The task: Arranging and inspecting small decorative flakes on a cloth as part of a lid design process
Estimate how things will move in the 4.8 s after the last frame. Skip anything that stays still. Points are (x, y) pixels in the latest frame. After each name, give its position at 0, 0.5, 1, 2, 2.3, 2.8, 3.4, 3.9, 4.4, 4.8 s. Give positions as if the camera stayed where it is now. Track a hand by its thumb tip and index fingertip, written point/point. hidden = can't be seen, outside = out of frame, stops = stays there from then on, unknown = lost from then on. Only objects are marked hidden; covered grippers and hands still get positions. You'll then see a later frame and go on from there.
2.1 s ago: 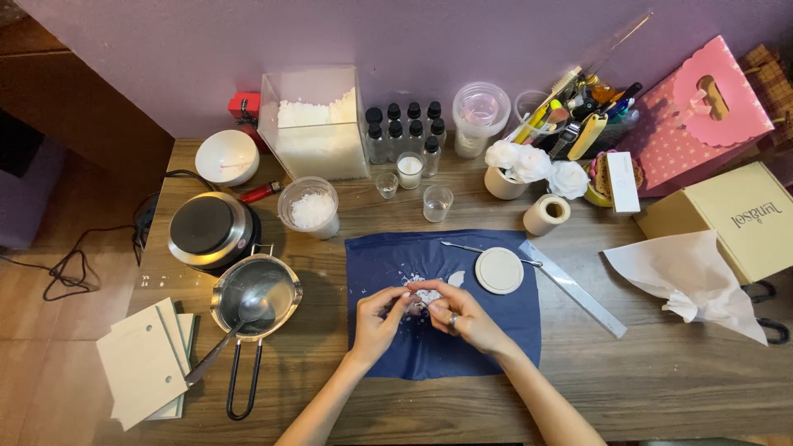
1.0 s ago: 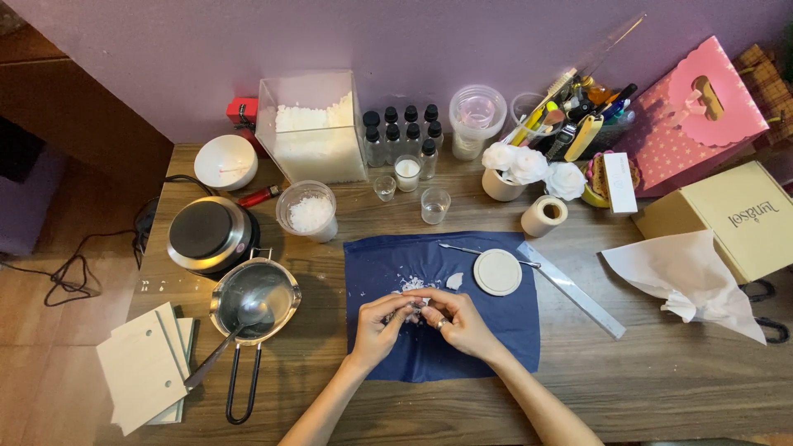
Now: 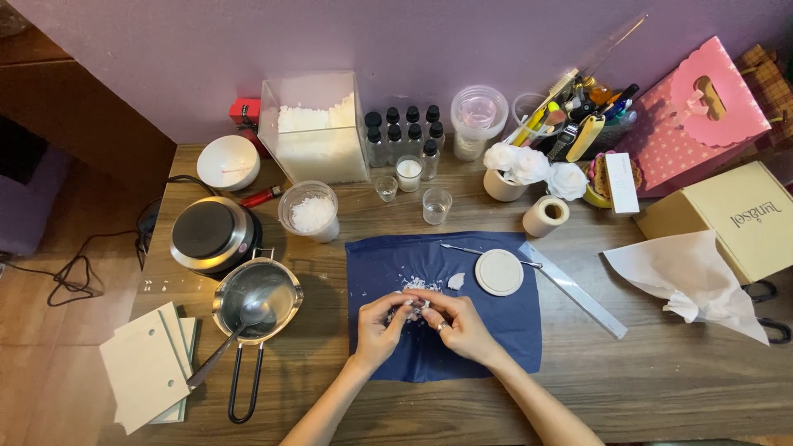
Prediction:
left hand: (412, 302)/(418, 300) (411, 303)/(416, 297) (410, 303)/(415, 296) (401, 290)/(406, 276) (407, 293)/(410, 282) (413, 295)/(416, 290) (412, 298)/(417, 296) (412, 298)/(418, 299) (411, 299)/(418, 296) (414, 302)/(420, 291)
right hand: (422, 312)/(406, 294) (420, 308)/(403, 296) (420, 308)/(404, 299) (441, 299)/(417, 279) (432, 298)/(417, 286) (423, 302)/(410, 282) (423, 304)/(409, 290) stops

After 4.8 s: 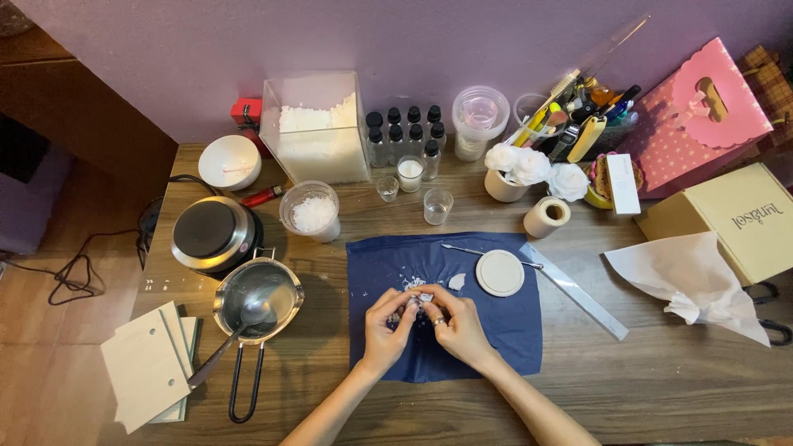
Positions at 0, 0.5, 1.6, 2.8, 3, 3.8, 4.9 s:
left hand: (415, 304)/(421, 293) (410, 296)/(414, 279) (406, 290)/(402, 287) (415, 296)/(417, 291) (413, 296)/(414, 284) (410, 298)/(412, 290) (411, 305)/(407, 304)
right hand: (426, 305)/(410, 294) (432, 296)/(420, 284) (436, 293)/(422, 282) (426, 304)/(415, 305) (426, 304)/(414, 296) (426, 305)/(407, 284) (426, 311)/(407, 295)

